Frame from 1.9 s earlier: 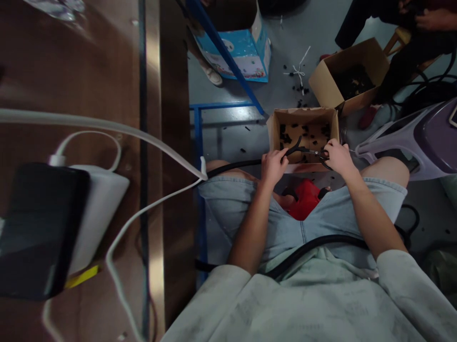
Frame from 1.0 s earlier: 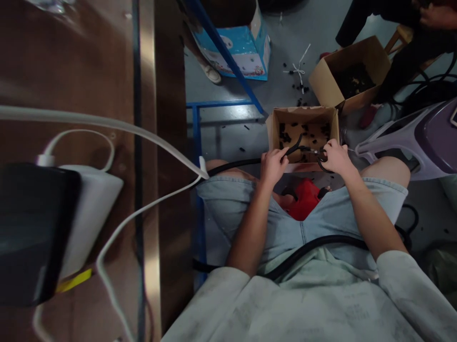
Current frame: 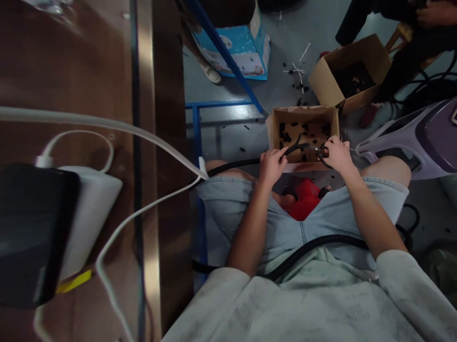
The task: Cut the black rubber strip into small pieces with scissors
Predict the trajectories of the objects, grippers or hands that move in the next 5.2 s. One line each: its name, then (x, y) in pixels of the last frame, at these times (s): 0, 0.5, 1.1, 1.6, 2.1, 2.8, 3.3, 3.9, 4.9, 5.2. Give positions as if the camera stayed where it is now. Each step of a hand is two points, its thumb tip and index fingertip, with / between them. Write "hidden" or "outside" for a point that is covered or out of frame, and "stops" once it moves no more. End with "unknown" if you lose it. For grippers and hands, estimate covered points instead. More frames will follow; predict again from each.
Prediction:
black-handled scissors: (320, 151) (320, 152) (319, 153) (319, 153) (318, 153) (317, 153) (323, 146) (333, 143) (335, 181) (326, 174)
long black rubber strip: (252, 161) (254, 161) (253, 159) (254, 160) (253, 159) (253, 159) (254, 163) (251, 166) (236, 162) (238, 162)
left hand: (284, 157)/(288, 148) (284, 157)/(289, 148) (285, 157)/(290, 149) (284, 157)/(290, 149) (284, 156)/(290, 149) (283, 156)/(289, 148) (283, 154)/(286, 146) (292, 152)/(290, 147) (277, 158)/(280, 152) (282, 160)/(285, 152)
right hand: (323, 153)/(324, 150) (322, 153)/(323, 151) (319, 155)/(322, 154) (319, 156)/(322, 154) (318, 155)/(321, 153) (316, 154)/(320, 153) (319, 151)/(328, 150) (321, 147)/(332, 152) (328, 188)/(324, 188) (320, 181)/(319, 185)

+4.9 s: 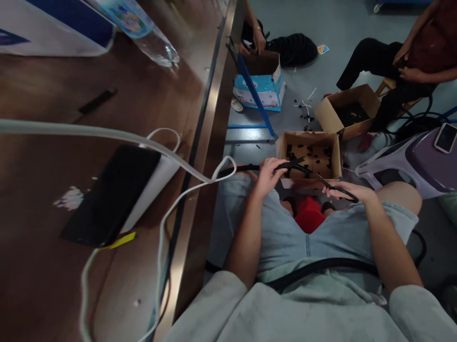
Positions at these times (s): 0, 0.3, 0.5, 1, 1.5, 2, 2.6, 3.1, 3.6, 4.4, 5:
black-handled scissors: (334, 188) (326, 183) (325, 177) (325, 178) (322, 176) (321, 178) (320, 177) (318, 179) (317, 179) (318, 178) (321, 178)
long black rubber strip: (252, 167) (253, 167) (255, 163) (262, 163) (257, 162) (257, 159) (256, 159) (257, 159) (260, 160) stops
right hand: (328, 192)/(325, 196) (321, 186)/(320, 193) (319, 183)/(320, 190) (319, 181)/(324, 189) (315, 180)/(321, 187) (314, 182)/(322, 187) (311, 182)/(319, 185) (308, 184)/(320, 186) (308, 184)/(320, 186) (310, 183)/(321, 186) (313, 183)/(324, 185)

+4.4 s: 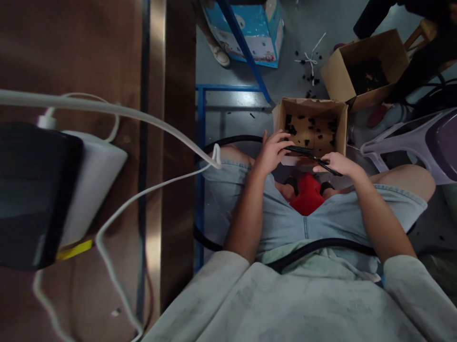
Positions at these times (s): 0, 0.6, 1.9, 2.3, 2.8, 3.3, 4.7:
black-handled scissors: (322, 163) (326, 163) (333, 151) (316, 151) (315, 151) (314, 151) (320, 153)
long black rubber strip: (254, 139) (255, 138) (251, 153) (253, 152) (252, 154) (253, 155) (268, 151)
left hand: (287, 148)/(295, 146) (288, 148)/(293, 143) (283, 133)/(283, 153) (287, 136)/(286, 153) (286, 135)/(286, 153) (290, 136)/(289, 155) (306, 152)/(301, 155)
right hand: (312, 169)/(324, 171) (316, 169)/(327, 170) (320, 149)/(325, 150) (308, 156)/(318, 154) (306, 156)/(314, 156) (305, 153)/(313, 154) (304, 154)/(308, 158)

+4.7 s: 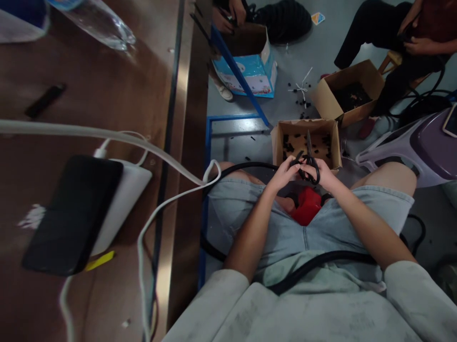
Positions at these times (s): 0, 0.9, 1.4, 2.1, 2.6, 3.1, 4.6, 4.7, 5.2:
long black rubber strip: (266, 165) (271, 153) (273, 150) (266, 156) (272, 148) (277, 141) (264, 168) (265, 168) (270, 167)
left hand: (300, 163)/(297, 167) (303, 166)/(303, 166) (302, 165)/(304, 166) (307, 167)/(305, 172) (306, 170)/(302, 169) (298, 168)/(298, 170) (290, 163)/(295, 169) (290, 164)/(295, 168) (297, 169)/(302, 164)
right hand: (298, 164)/(302, 168) (303, 163)/(306, 168) (301, 165)/(303, 169) (302, 167)/(306, 172) (305, 172)/(306, 172) (303, 173)/(304, 175) (297, 169)/(302, 175) (297, 168)/(303, 174) (303, 155)/(307, 164)

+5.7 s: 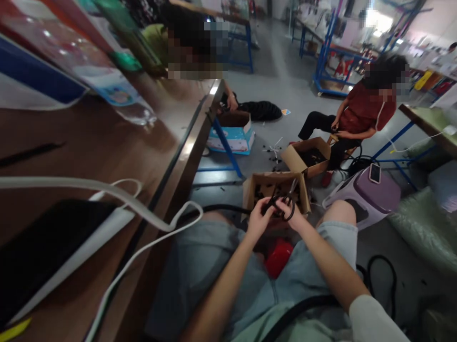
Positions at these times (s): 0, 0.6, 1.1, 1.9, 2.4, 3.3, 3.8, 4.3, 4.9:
black-handled scissors: (289, 201) (299, 175) (295, 169) (290, 174) (289, 175) (287, 175) (285, 175) stops
long black rubber strip: (239, 209) (239, 199) (238, 192) (239, 179) (239, 180) (239, 183) (238, 183) (237, 186) (238, 189)
left hand: (273, 208)/(271, 201) (281, 180)/(275, 178) (271, 168)/(270, 166) (268, 169)/(270, 164) (268, 169)/(271, 164) (273, 172)/(274, 168) (272, 172)/(272, 170) stops
right hand: (278, 202)/(277, 204) (287, 171)/(286, 177) (285, 174)/(288, 175) (282, 181)/(287, 176) (283, 182)/(288, 177) (280, 178)/(287, 175) (278, 176)/(285, 176) unknown

